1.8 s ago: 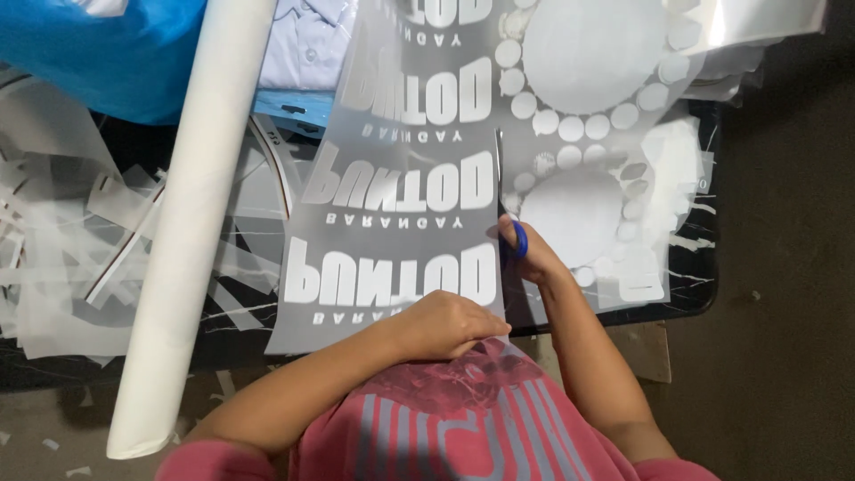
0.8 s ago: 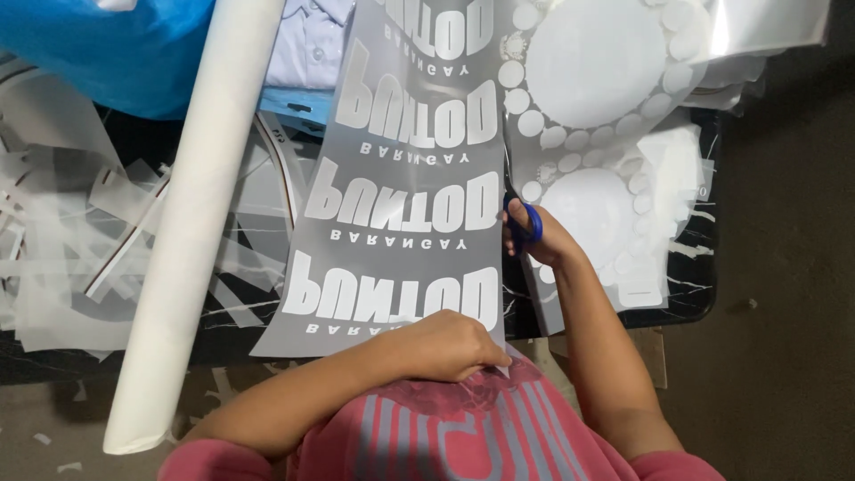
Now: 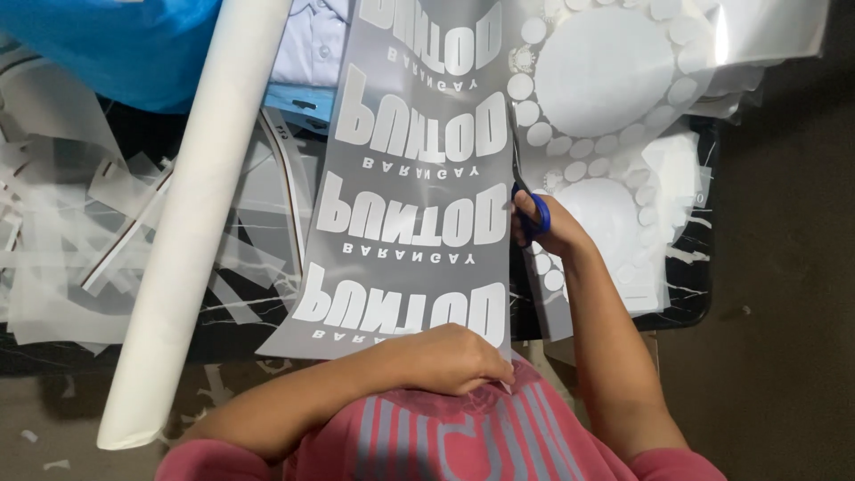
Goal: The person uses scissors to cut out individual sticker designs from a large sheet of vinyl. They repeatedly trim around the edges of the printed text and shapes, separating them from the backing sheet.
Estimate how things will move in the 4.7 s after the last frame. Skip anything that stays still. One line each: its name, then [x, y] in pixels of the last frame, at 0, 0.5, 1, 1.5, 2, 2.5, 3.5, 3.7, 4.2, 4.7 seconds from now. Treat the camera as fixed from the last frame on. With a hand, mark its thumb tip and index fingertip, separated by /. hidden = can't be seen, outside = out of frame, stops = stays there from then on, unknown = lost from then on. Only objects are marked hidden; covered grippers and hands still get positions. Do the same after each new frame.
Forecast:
blue-handled scissors: [521, 187] [527, 187] [525, 179] [527, 184] [528, 179] [532, 190] [521, 171] [521, 168] [518, 175] [520, 162]
vinyl sheet with repeated PUNTOD text: [417, 180] [415, 181] [418, 180] [420, 181] [429, 166] [427, 163] [409, 183] [408, 182] [408, 167] [404, 166]
left hand: [489, 384]/[507, 386] [483, 387]/[507, 387] [483, 382]/[509, 383] [478, 334]/[510, 332] [380, 190]/[386, 179] [357, 173]/[360, 166] [324, 175]/[316, 132] [326, 163]/[320, 123] [313, 72]/[325, 27] [321, 79]/[309, 40]
right hand: [523, 192]/[514, 217] [523, 196]/[529, 217] [522, 181]/[518, 209] [523, 191]/[525, 212] [538, 181]/[518, 206] [525, 183]/[520, 204] [529, 166]/[506, 187] [530, 165]/[504, 185] [532, 168]/[504, 191] [543, 161]/[503, 184]

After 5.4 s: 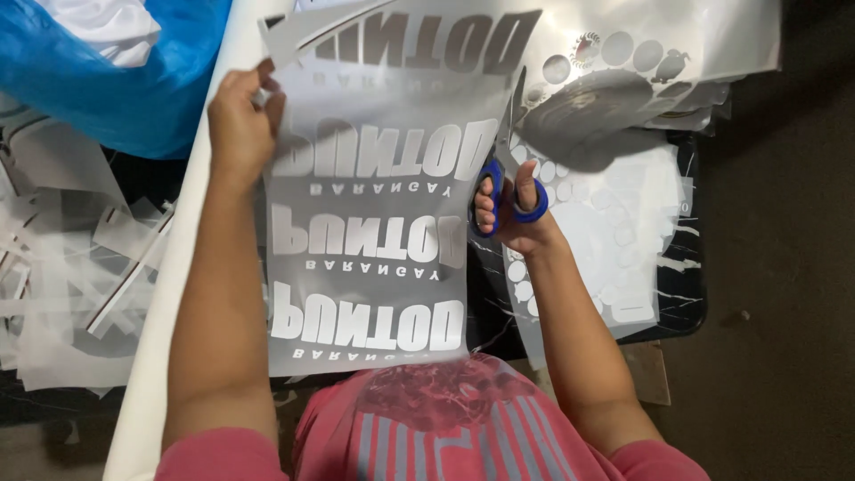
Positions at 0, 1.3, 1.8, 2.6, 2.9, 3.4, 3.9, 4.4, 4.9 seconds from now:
blue-handled scissors: [505, 160] [527, 153] [545, 146] [539, 152] [538, 158] [549, 141] [540, 143] [530, 136] [510, 113]
vinyl sheet with repeated PUNTOD text: [381, 187] [377, 165] [397, 167] [394, 178] [393, 179] [393, 179] [385, 179] [372, 179] [354, 171]
left hand: [283, 97]/[273, 60] [268, 8]/outside [288, 40]/[292, 11] [280, 66]/[282, 38] [282, 66]/[284, 39] [285, 68]/[291, 44] [275, 77]/[283, 55] [261, 93]/[267, 74] [230, 100]/[236, 80]
right hand: [535, 164]/[489, 193] [553, 164]/[498, 185] [563, 169]/[516, 184] [558, 183]/[515, 191] [547, 186]/[517, 193] [568, 171]/[523, 181] [555, 169]/[518, 178] [542, 134]/[508, 152] [508, 103]/[493, 128]

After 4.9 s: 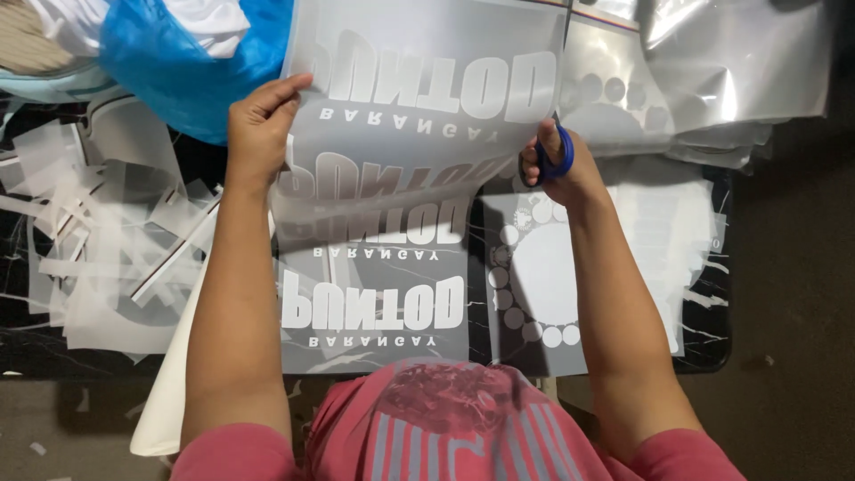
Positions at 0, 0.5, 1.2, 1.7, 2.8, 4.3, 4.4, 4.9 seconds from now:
blue-handled scissors: [553, 131] [568, 115] [579, 111] [610, 92] [771, 119] [800, 155] [778, 176] [471, 302]
vinyl sheet with repeated PUNTOD text: [401, 174] [400, 174] [403, 174] [363, 185] [548, 160] [556, 151] [549, 152] [535, 157]
left hand: [298, 99]/[306, 80] [296, 97]/[305, 82] [295, 96]/[304, 81] [235, 43]/[247, 24] [342, 192]/[327, 169] [356, 124]/[366, 129] [359, 125]/[368, 130] [347, 116]/[358, 118]
right hand: [554, 121]/[534, 145] [585, 117]/[549, 146] [606, 126]/[555, 139] [587, 83]/[586, 80] [727, 118]/[737, 114] [727, 206]/[720, 202] [675, 239]/[664, 234] [493, 307]/[461, 336]

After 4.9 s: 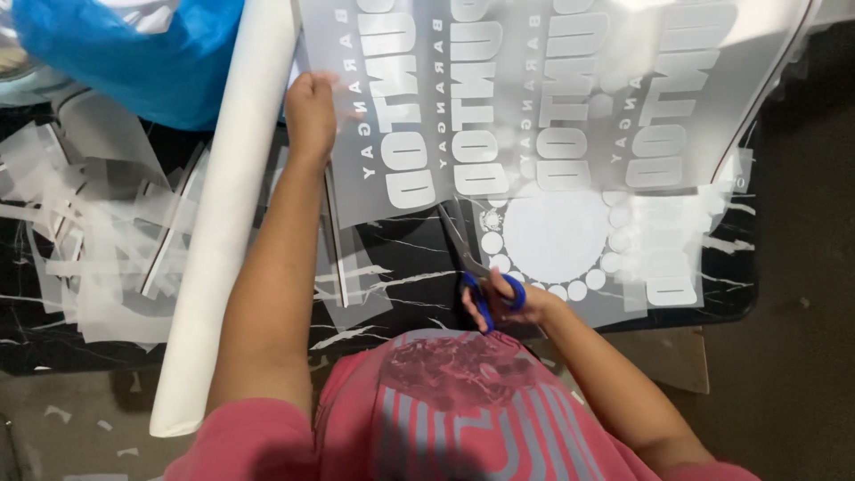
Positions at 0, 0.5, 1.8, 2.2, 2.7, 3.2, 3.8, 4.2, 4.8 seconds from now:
blue-handled scissors: [474, 270] [466, 258] [453, 248] [454, 233] [454, 224] [443, 218] [443, 219] [441, 207] [437, 193]
vinyl sheet with repeated PUNTOD text: [534, 107] [534, 106] [536, 107] [532, 115] [528, 121] [530, 119] [523, 139] [523, 141] [523, 147]
left hand: [324, 81]/[337, 82] [316, 80]/[315, 74] [428, 200]/[436, 197] [429, 212]/[436, 210] [428, 223]/[437, 235] [391, 221]/[407, 232] [403, 245]/[417, 269] [407, 252]/[414, 268] [419, 266]/[422, 279]
right hand: [496, 274]/[466, 305] [483, 269]/[457, 289] [456, 264]/[445, 279] [459, 247]/[441, 266] [457, 233]/[441, 255] [451, 228]/[436, 249] [436, 207]/[415, 230] [433, 198]/[419, 227] [433, 184]/[404, 201]

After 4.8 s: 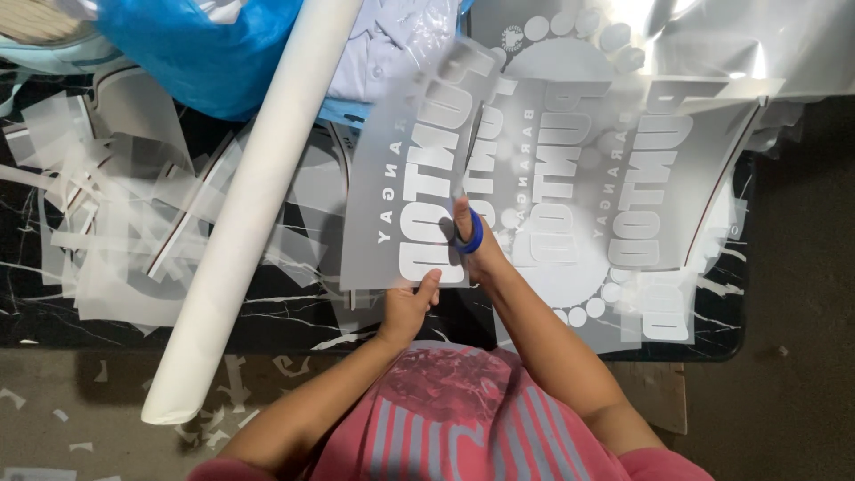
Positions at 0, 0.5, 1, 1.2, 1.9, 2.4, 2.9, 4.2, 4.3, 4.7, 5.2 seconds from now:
blue-handled scissors: [466, 207] [472, 194] [477, 168] [474, 162] [486, 141] [489, 143] [580, 188] [684, 267] [698, 280] [741, 340] [728, 305]
vinyl sheet with repeated PUNTOD text: [548, 174] [547, 175] [554, 175] [553, 178] [574, 181] [603, 188] [603, 188] [537, 206] [517, 192] [497, 199] [499, 207]
single PUNTOD vinyl sticker: hidden hidden hidden hidden hidden [424, 189] [475, 187] [604, 235] [624, 236] [706, 280] [703, 266]
left hand: [439, 276]/[439, 289] [433, 274]/[441, 286] [433, 276]/[441, 289] [434, 277]/[442, 287] [434, 283]/[442, 295] [434, 283]/[440, 294] [388, 231]/[383, 237] [437, 162]/[460, 133] [404, 144]/[427, 113] [358, 152]/[382, 117] [358, 151]/[376, 117]
right hand: [466, 197]/[432, 211] [470, 181]/[439, 195] [476, 164]/[436, 180] [476, 159]/[441, 181] [485, 140]/[444, 160] [471, 150]/[464, 164] [545, 200]/[549, 198] [639, 276]/[642, 265] [656, 282]/[657, 271] [695, 323]/[705, 319] [685, 297]/[702, 308]

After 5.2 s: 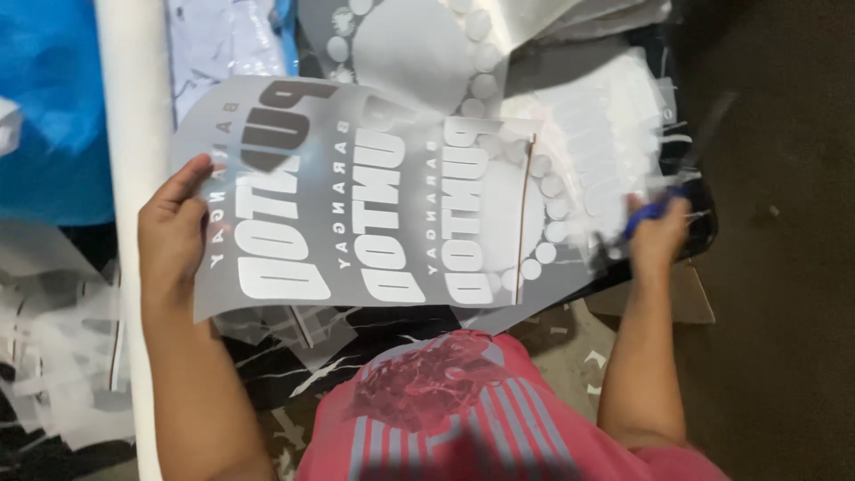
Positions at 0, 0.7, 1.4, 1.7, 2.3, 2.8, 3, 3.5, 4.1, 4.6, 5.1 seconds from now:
blue-handled scissors: [672, 191] [541, 115] outside [572, 59] [434, 279] [424, 286] [423, 287] [426, 281] [425, 273] [424, 275] [414, 267]
vinyl sheet with repeated PUNTOD text: [367, 203] [352, 212] [381, 128] [366, 114] [389, 105] [385, 124] [383, 118] [391, 119] [383, 116] [382, 115] [374, 123]
single PUNTOD vinyl sticker: [608, 174] [573, 176] stops
left hand: [203, 205]/[208, 162] [189, 237]/[181, 201] [214, 164]/[206, 124] [228, 159]/[214, 119] [240, 147]/[221, 109] [231, 143]/[212, 106] [230, 142]/[212, 107] [234, 140]/[214, 105] [239, 160]/[203, 116] [238, 171]/[203, 120] [250, 176]/[212, 136]
right hand: [627, 198]/[648, 203] [512, 133]/[523, 126] outside [525, 96]/[553, 57] [457, 290]/[435, 316] [454, 288]/[436, 324] [455, 288]/[438, 326] [460, 283]/[433, 318] [453, 267]/[430, 304] [442, 278]/[432, 305] [439, 272]/[422, 301]

